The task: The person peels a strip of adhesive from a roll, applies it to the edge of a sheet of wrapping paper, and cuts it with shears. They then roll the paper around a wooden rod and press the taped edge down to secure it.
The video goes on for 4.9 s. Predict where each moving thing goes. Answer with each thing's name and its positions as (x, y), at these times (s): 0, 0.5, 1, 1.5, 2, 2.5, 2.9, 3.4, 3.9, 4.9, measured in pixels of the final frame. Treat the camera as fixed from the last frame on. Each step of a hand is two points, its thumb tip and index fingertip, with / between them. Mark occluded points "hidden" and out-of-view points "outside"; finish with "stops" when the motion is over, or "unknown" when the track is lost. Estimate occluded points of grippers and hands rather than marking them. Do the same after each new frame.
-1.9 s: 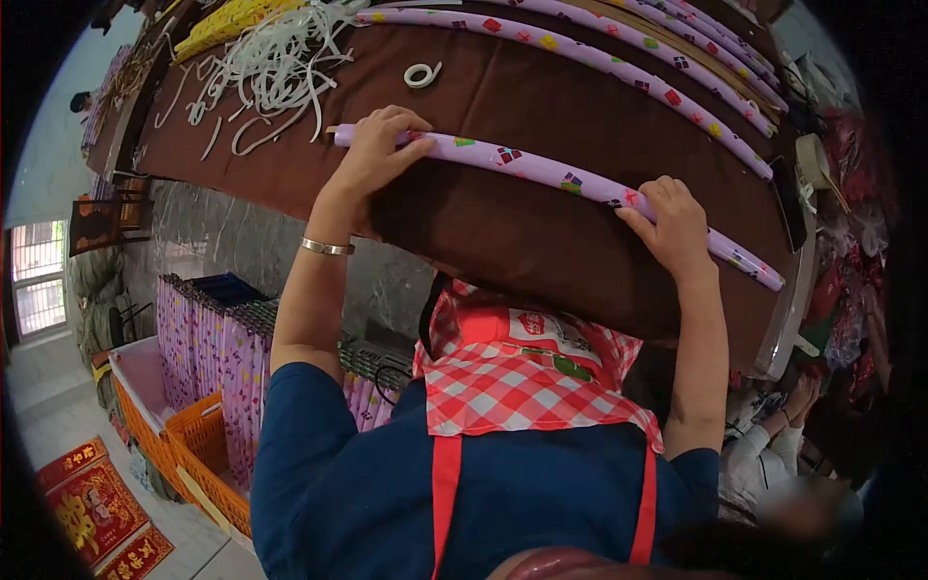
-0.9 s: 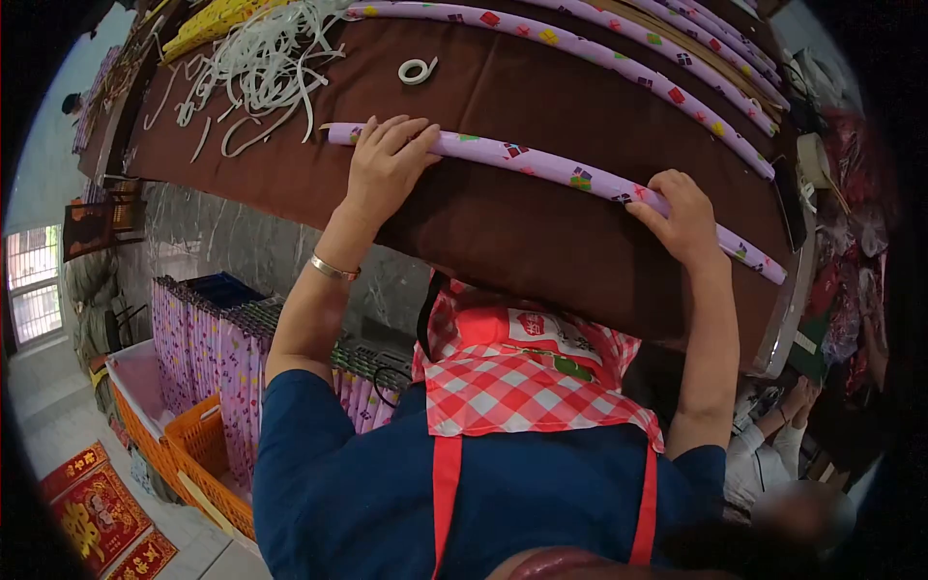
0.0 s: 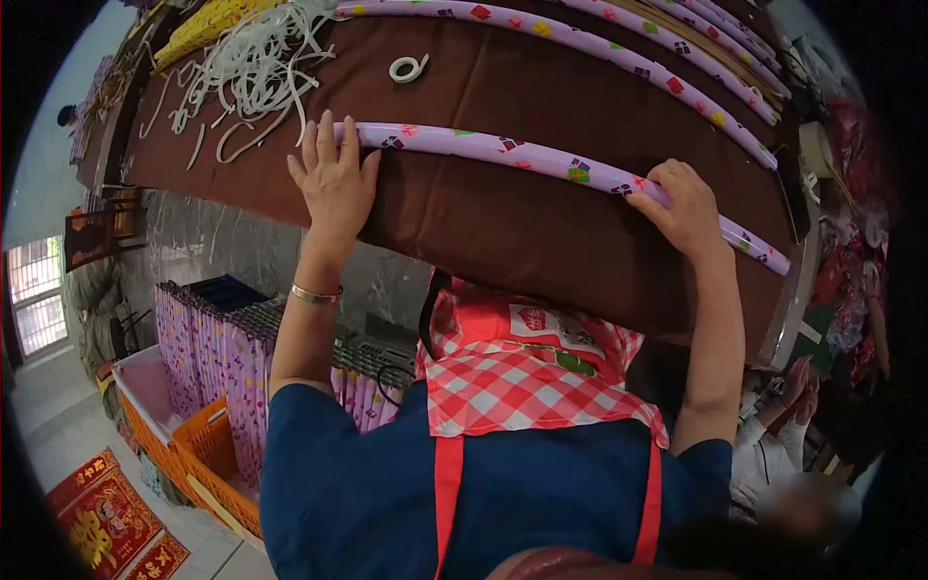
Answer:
lilac gift-print wrapping paper roll on a wooden rod: (573, 168) (575, 168) (575, 168) (577, 170) (581, 171) (580, 172) (581, 171) (580, 168) (586, 172) (552, 171)
left hand: (364, 153)/(348, 118) (412, 164)/(425, 140) (408, 160)/(422, 137) (473, 170)/(483, 137) (481, 163)/(498, 146) (523, 175)/(548, 159) (538, 180)/(561, 144) (598, 193)/(624, 177) (597, 192)/(616, 184) (567, 199)/(596, 167)
right hand: (630, 199)/(655, 187) (630, 197)/(655, 185) (631, 198)/(655, 186) (630, 199)/(653, 185) (630, 199)/(655, 186) (630, 199)/(654, 185) (628, 198)/(654, 186) (628, 200)/(653, 186) (627, 200)/(651, 186) (643, 219)/(664, 200)

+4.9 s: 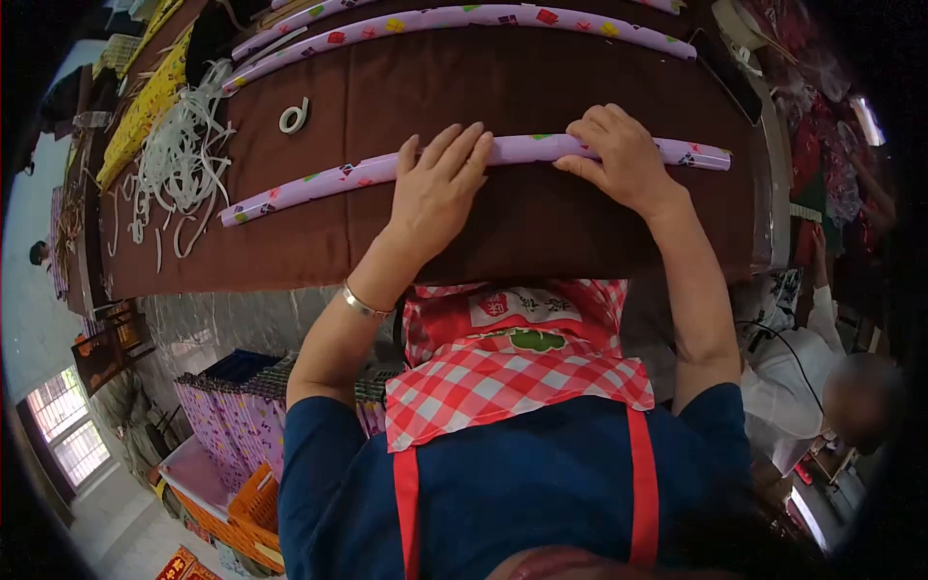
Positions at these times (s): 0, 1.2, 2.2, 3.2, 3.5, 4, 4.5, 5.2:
left hand: (474, 176)/(486, 134) (454, 172)/(458, 155) (457, 172)/(461, 152) (536, 163)/(559, 145) (537, 162)/(553, 146) (539, 162)/(555, 147) (535, 160)/(557, 139) (528, 168)/(547, 135)
right hand: (560, 164)/(576, 136) (559, 163)/(576, 135) (558, 165)/(575, 135) (564, 162)/(576, 136) (565, 162)/(574, 135) (564, 163)/(575, 135) (564, 163)/(577, 137) (581, 169)/(594, 140)

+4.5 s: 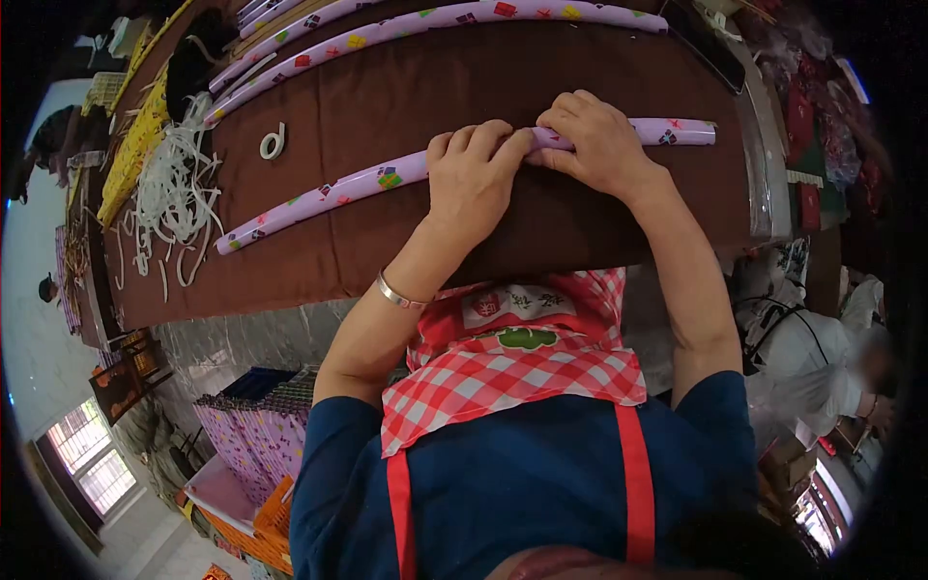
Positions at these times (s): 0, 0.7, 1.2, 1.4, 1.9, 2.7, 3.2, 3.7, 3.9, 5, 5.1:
lilac gift-print wrapping paper roll on a wooden rod: (425, 165) (414, 169) (368, 184) (370, 181) (369, 182) (372, 183) (360, 188) (363, 187) (363, 186) (357, 188) (354, 189)
left hand: (508, 157)/(526, 133) (502, 166)/(515, 130) (438, 184)/(451, 144) (460, 175)/(483, 144) (473, 177)/(511, 148) (486, 172)/(506, 153) (470, 181)/(487, 157) (531, 175)/(553, 149) (531, 174)/(553, 157) (503, 188)/(509, 143) (468, 191)/(464, 146)
right hand: (538, 156)/(549, 128) (557, 160)/(567, 129) (601, 158)/(614, 126) (604, 156)/(618, 126) (606, 156)/(618, 127) (601, 159)/(613, 128) (606, 171)/(618, 137) (604, 172)/(617, 138) (606, 172)/(621, 137) stops

